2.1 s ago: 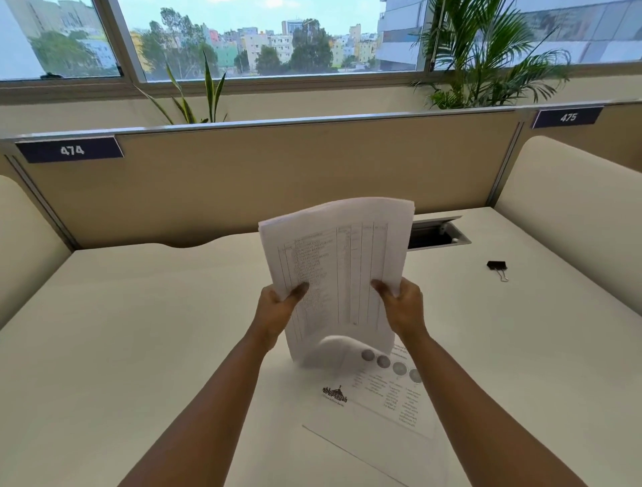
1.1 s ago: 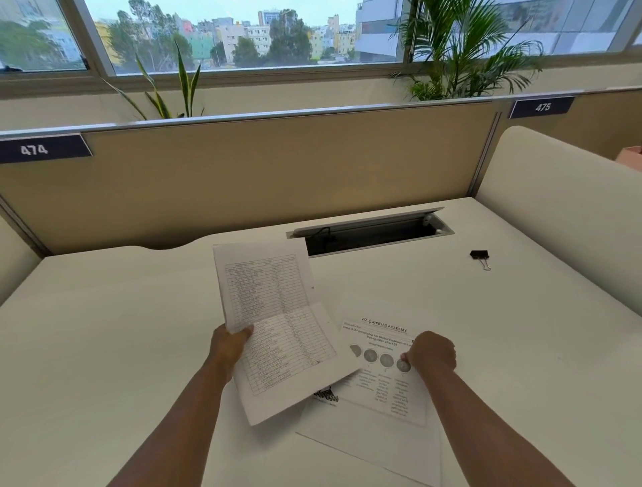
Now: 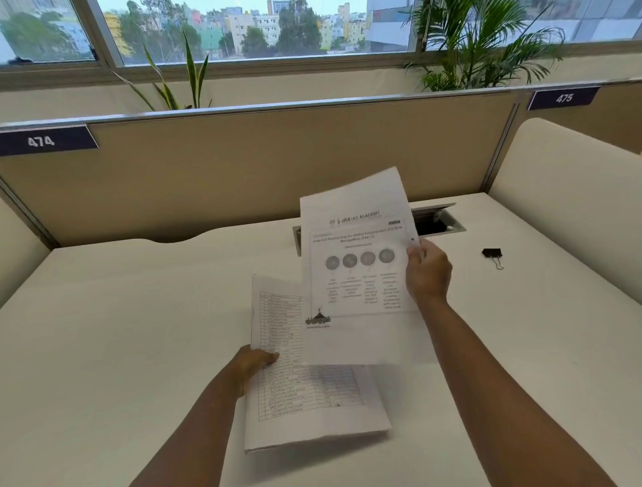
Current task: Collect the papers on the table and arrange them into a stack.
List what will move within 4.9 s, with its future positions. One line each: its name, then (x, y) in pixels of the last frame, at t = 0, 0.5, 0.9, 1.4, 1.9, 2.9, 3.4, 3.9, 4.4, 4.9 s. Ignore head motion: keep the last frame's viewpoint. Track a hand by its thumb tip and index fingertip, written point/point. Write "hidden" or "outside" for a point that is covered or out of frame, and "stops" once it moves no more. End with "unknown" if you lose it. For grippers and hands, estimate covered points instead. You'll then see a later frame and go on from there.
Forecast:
stack of printed papers: (306, 377) (307, 376) (319, 355) (324, 279) (326, 289) (329, 291) (327, 288) (322, 281) (320, 288) (329, 322)
printed sheet with four circles: (363, 273) (329, 357) hidden hidden hidden hidden hidden hidden hidden hidden
left hand: (278, 361)/(279, 355) (276, 345)/(284, 350) (277, 330)/(284, 328) (289, 277)/(288, 270) (290, 260)/(287, 253) (297, 316)/(298, 311) (303, 308)/(301, 298) (289, 291)/(293, 289) (289, 295)/(291, 290) (293, 302)/(296, 299)
right hand: (415, 245)/(410, 241) (373, 333)/(368, 333) (349, 321)/(362, 317) (356, 269)/(360, 264) (362, 262)/(367, 252) (364, 307)/(362, 303) (355, 307)/(363, 300) (356, 300)/(361, 289) (369, 293)/(365, 299) (369, 313)/(371, 320)

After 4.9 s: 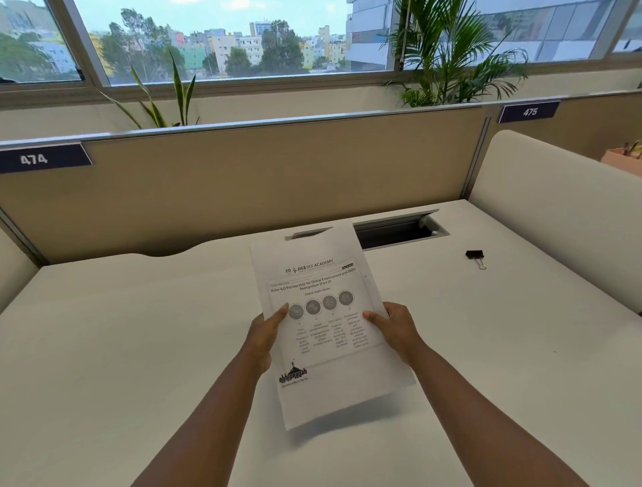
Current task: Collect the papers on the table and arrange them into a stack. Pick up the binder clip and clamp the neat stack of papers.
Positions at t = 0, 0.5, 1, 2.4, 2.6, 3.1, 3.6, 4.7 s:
stack of printed papers: (326, 323) (334, 350) (343, 358) (350, 351) stops
black binder clip: (475, 256) (475, 256) (475, 256) (469, 264) (468, 275) (448, 293) (418, 282) (373, 274)
left hand: (291, 306)/(293, 303) (293, 352)/(297, 352) (291, 345)/(279, 352) (372, 329)/(352, 312) (381, 322)/(352, 314) (408, 317)/(414, 320) (407, 295)/(416, 305) (372, 283)/(374, 288)
right hand: (364, 313)/(366, 319) (368, 337)/(372, 338) (390, 311)/(403, 336) (476, 281)/(470, 280) (469, 298)/(459, 303) (460, 304)/(447, 296) (417, 283)/(411, 301) (378, 304)/(373, 301)

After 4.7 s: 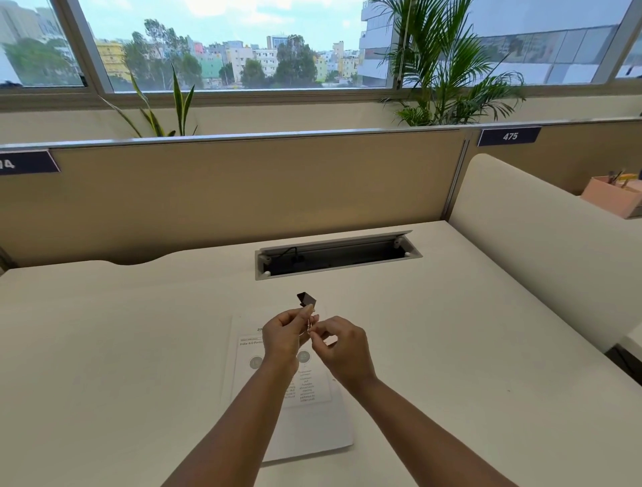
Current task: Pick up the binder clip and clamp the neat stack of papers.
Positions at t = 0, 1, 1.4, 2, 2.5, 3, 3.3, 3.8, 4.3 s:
black binder clip: (306, 300) (323, 302) (326, 302) (326, 308) (319, 309) (308, 328) (316, 319) (312, 334) (366, 350)
left hand: (310, 309)/(312, 314) (326, 317)/(325, 308) (324, 314)/(325, 307) (306, 313)/(317, 307) (298, 304)/(313, 307) (294, 296)/(325, 316) (307, 298)/(316, 306) (316, 326)/(310, 318) (249, 338)/(247, 335)
right hand: (313, 331)/(309, 328) (323, 321)/(323, 324) (326, 317)/(325, 323) (348, 303)/(342, 304) (341, 304)/(332, 304) (326, 315)/(317, 317) (336, 309)/(332, 309) (319, 327)/(316, 328) (369, 345)/(378, 353)

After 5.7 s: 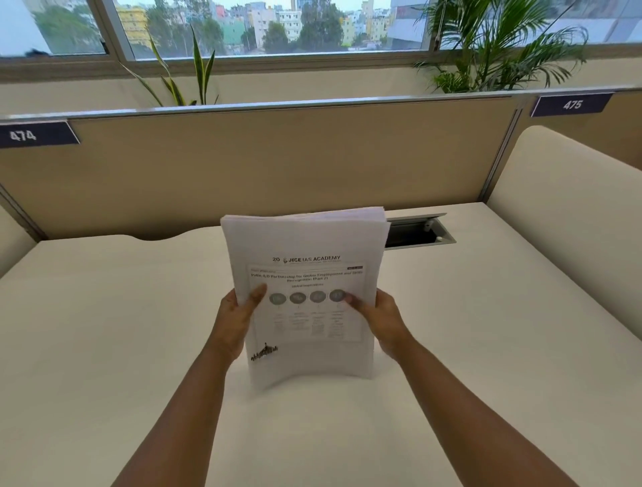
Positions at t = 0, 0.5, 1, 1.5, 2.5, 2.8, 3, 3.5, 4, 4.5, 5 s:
stack of printed papers: (309, 296) (306, 298) (296, 320) (302, 337) (300, 340) (303, 339) (302, 339) (300, 343) (298, 345) stops
black binder clip: hidden hidden (396, 349) (396, 349) (392, 347) (388, 336) (388, 323) (390, 309) (389, 307) (381, 229) (358, 254)
left hand: (275, 284)/(274, 281) (271, 279)/(266, 269) (260, 270)/(263, 271) (273, 241)/(239, 207) (330, 265)/(324, 261) stops
right hand: (342, 295)/(342, 287) (343, 289)/(344, 280) (356, 255)/(353, 254) (355, 265)/(351, 271) (389, 333)/(409, 340) (388, 323)/(394, 332) (390, 316)/(396, 322) (393, 294)/(395, 296) (388, 302)/(392, 292) (382, 224)/(393, 215) (349, 247)/(360, 236)

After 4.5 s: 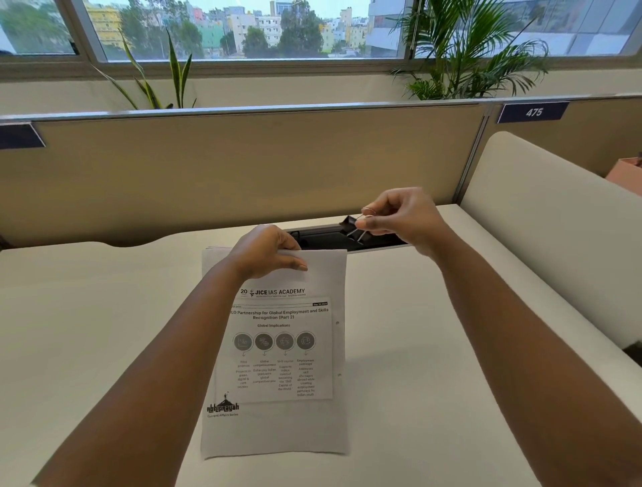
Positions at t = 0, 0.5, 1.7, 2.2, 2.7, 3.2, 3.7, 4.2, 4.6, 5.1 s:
stack of printed papers: (275, 348) (276, 349) (271, 343) (276, 328) (291, 295) (293, 317) (280, 305) (251, 289) (200, 270) (210, 275)
black binder clip: (355, 230) (333, 255) (330, 251) (329, 233) (337, 193) (326, 222) (302, 204) (279, 200) (227, 198) (234, 220)
left hand: (309, 268)/(302, 262) (310, 269)/(304, 261) (309, 262)/(302, 252) (306, 245)/(295, 240) (263, 230)/(195, 201) (250, 294)/(255, 286) (238, 280)/(242, 272) (212, 312)/(214, 305) (165, 290)/(163, 285) (177, 287)/(176, 285)
right hand: (357, 225)/(366, 216) (325, 248)/(335, 237) (320, 253)/(326, 230) (318, 337)/(316, 320) (330, 292)/(327, 284) (331, 287)/(336, 291) (328, 307)/(327, 302) (291, 296)/(295, 288) (248, 289)/(248, 280) (249, 290)/(252, 282)

